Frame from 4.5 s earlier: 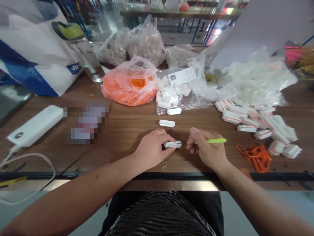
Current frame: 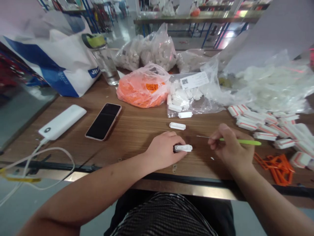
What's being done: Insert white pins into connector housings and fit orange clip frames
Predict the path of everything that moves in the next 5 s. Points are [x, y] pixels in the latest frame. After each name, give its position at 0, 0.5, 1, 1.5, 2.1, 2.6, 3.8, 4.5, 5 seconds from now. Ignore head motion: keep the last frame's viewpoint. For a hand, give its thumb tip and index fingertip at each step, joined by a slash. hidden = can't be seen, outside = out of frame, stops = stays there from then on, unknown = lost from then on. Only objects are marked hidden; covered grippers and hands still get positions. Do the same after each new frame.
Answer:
smartphone: [104, 121] [104, 121] [108, 121] [109, 121] [109, 123] [110, 122] [111, 122] [110, 125] [111, 127]
left hand: [185, 153]/[185, 147] [128, 111]/[124, 99] [118, 120]/[104, 103] [119, 123]/[108, 101] [119, 123]/[109, 107] [120, 122]/[111, 109] [122, 123]/[109, 106] [120, 129]/[106, 108] [109, 115]/[100, 112]

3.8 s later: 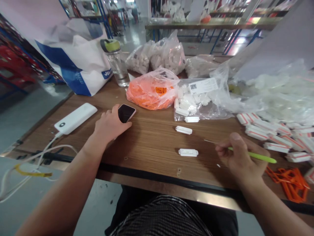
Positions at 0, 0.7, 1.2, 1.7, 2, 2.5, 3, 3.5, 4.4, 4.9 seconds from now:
green-handled needle tool: [247, 153] [247, 153] [246, 154] [246, 154] [245, 154] [242, 153] [237, 151] [232, 152] [230, 151] [227, 151]
left hand: [130, 122]/[119, 106] [128, 128]/[116, 107] [119, 114]/[110, 110] [126, 132]/[116, 114] [149, 134]/[144, 115] [193, 162]/[192, 137] [190, 158]/[190, 143] [191, 154]/[192, 149] stops
right hand: [231, 134]/[220, 147] [232, 134]/[219, 146] [230, 134]/[217, 148] [229, 135]/[218, 147] [228, 135]/[217, 148] [225, 134]/[215, 147] [218, 134]/[212, 151] [212, 135]/[208, 153] [212, 135]/[208, 153] [209, 135]/[206, 153]

